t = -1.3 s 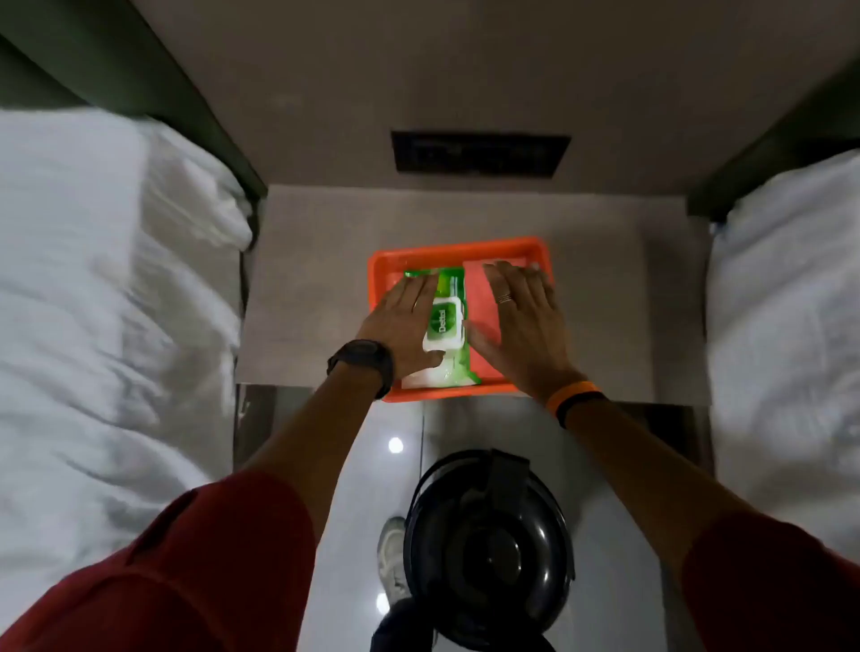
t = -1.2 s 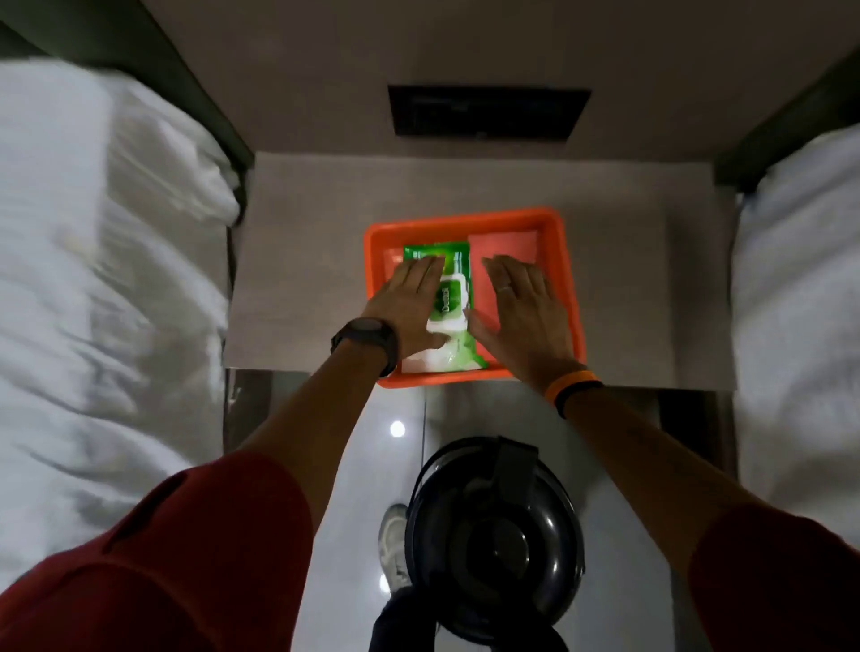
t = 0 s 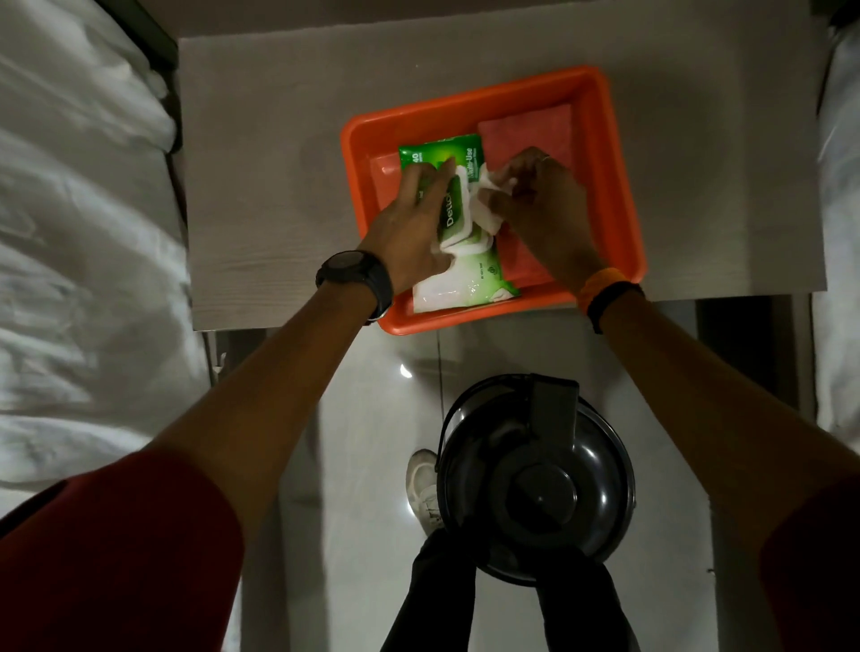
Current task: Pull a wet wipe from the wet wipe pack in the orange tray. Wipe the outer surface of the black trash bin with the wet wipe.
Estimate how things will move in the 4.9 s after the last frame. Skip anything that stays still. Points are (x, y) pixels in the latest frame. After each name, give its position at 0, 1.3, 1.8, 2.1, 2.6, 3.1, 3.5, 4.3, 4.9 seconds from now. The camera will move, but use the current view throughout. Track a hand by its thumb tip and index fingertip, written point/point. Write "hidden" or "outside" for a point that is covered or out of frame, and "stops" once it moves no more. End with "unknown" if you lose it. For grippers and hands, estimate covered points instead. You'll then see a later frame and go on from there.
black pedal trash bin: (536, 479) (523, 478) (560, 499) (554, 491) (560, 490) (559, 500) (556, 483) (528, 468) (579, 477)
white wet wipe: (488, 198) (704, 512) (616, 473) (604, 440) (613, 459) (617, 501) (640, 487) (596, 464) (665, 468)
green and white wet wipe pack: (454, 223) (434, 230) stops
left hand: (447, 262)/(451, 179) (635, 504)/(633, 481) (600, 519)/(599, 498) (588, 511)/(585, 488) (597, 508)/(589, 484) (608, 492)/(601, 470) (605, 434)/(603, 426) (633, 464)/(604, 474) (627, 424)/(592, 452)
right hand: (490, 204)/(500, 189) (703, 509)/(709, 504) (597, 508)/(595, 464) (592, 464)/(588, 430) (597, 506)/(589, 458) (603, 547)/(604, 486) (621, 522)/(625, 472) (603, 468)/(587, 447) (648, 480)/(659, 460)

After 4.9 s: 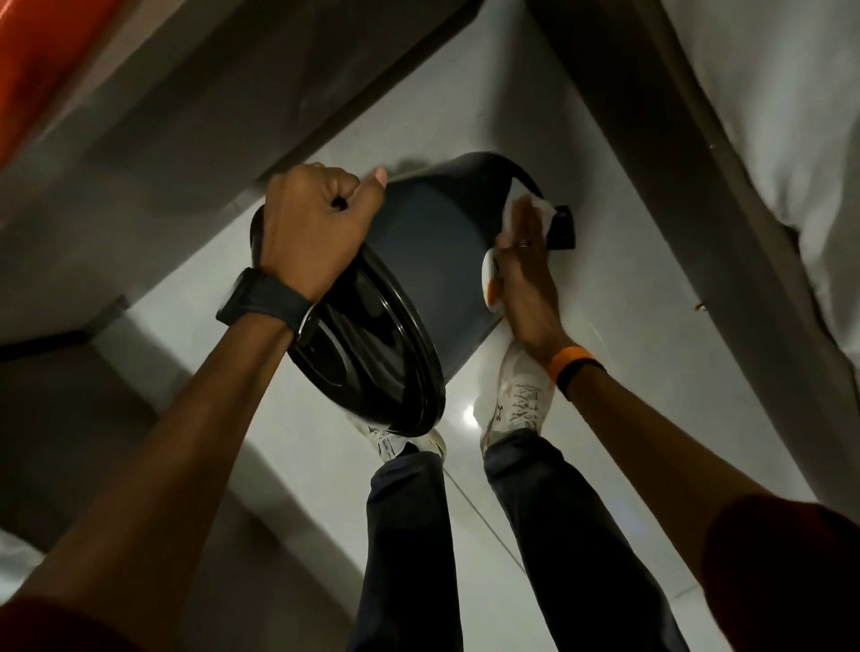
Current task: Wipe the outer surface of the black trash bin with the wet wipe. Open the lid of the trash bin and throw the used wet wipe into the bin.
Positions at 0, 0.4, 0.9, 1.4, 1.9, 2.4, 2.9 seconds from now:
black pedal trash bin: (403, 285) (404, 276) (400, 257) (380, 233) (391, 290) (394, 260) (348, 280)
white wet wipe: (527, 211) (528, 245) (506, 243) (517, 186) (503, 340) (561, 307) hidden
left hand: (377, 167)/(339, 233) (365, 107)/(312, 166) (337, 66)/(321, 136) (295, 49)/(277, 99) (520, 243)/(474, 253) (527, 353)/(509, 248) (477, 336)/(427, 249)
right hand: (505, 237)/(525, 207) (503, 281)/(524, 240) (508, 270)/(516, 229) (522, 197)/(509, 180) (493, 335)/(491, 340) (552, 274)/(547, 279) (496, 284)/(483, 300)

